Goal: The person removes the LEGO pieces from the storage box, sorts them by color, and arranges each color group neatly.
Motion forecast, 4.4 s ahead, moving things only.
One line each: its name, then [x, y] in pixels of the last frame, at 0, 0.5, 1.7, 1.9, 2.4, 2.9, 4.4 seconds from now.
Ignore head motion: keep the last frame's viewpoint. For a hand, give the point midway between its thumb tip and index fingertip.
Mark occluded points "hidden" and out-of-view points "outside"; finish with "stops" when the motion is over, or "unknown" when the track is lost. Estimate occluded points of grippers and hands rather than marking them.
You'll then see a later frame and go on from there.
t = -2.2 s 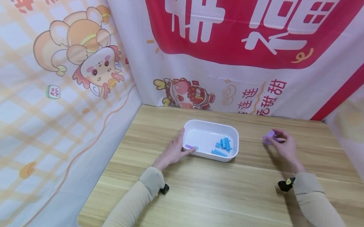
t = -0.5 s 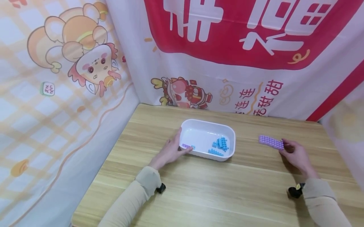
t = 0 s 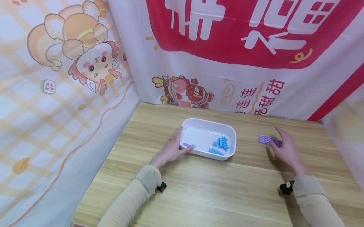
purple LEGO brick: [187, 145] [187, 145] [187, 145] [188, 145] [191, 144] [193, 144] [237, 124]
right hand: [269, 134] [230, 128] [185, 143] [183, 145] [185, 147] [187, 146] [231, 122]

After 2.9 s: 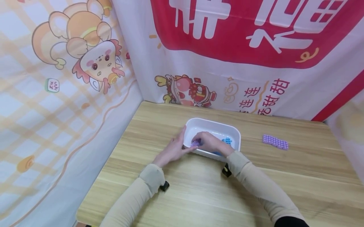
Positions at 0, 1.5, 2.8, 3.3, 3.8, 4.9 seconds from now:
purple LEGO brick: [196, 143] [240, 124] [297, 145] [301, 149] [301, 150] [294, 149]
right hand: [190, 145] [234, 122] [287, 141] [294, 146] [293, 148] [288, 147]

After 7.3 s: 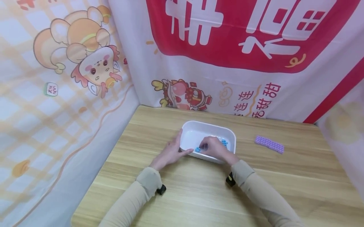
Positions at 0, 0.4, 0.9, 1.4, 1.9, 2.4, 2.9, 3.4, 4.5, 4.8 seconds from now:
small blue LEGO brick: [198, 149] [198, 149] [198, 149] [201, 143] [214, 137] [235, 137] [253, 146] [255, 152] stops
right hand: [196, 149] [195, 149] [193, 148] [196, 145] [211, 138] [231, 137] [250, 146] [251, 151] [218, 141] [215, 145]

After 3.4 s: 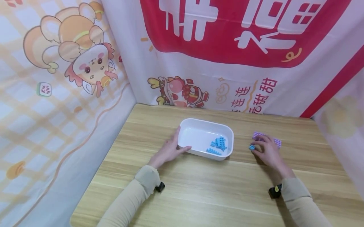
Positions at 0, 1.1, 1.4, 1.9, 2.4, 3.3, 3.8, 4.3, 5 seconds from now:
small blue LEGO brick: hidden hidden hidden hidden hidden hidden [213, 142] [221, 139] [245, 141]
right hand: [248, 147] [215, 138] [212, 142] [212, 142] [212, 137] [211, 143] [206, 144] [213, 142] [241, 142]

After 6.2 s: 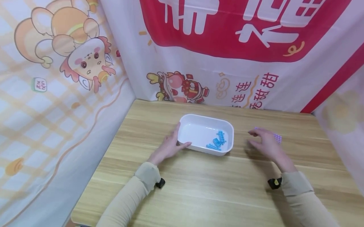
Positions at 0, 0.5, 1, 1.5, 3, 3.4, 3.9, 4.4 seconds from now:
medium blue LEGO brick: hidden [216, 142] [216, 142] [217, 141] [213, 134] [213, 133] [225, 132] [248, 135]
right hand: [244, 137] [221, 135] [213, 142] [214, 142] [207, 134] [209, 134] [221, 131] [245, 136]

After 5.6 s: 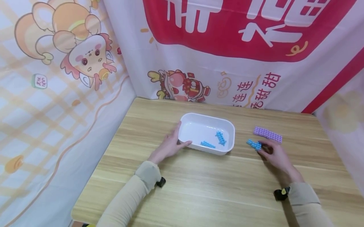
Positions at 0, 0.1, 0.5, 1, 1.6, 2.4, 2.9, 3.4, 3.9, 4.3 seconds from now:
long blue LEGO brick: [221, 138] [221, 138] [221, 138] [221, 138] [221, 138] [221, 136] [221, 136] [221, 136] [221, 132] [228, 124]
right hand: [255, 146] [254, 145] [253, 135] [236, 130] [220, 133] [216, 137] [216, 137] [215, 137] [215, 131] [222, 124]

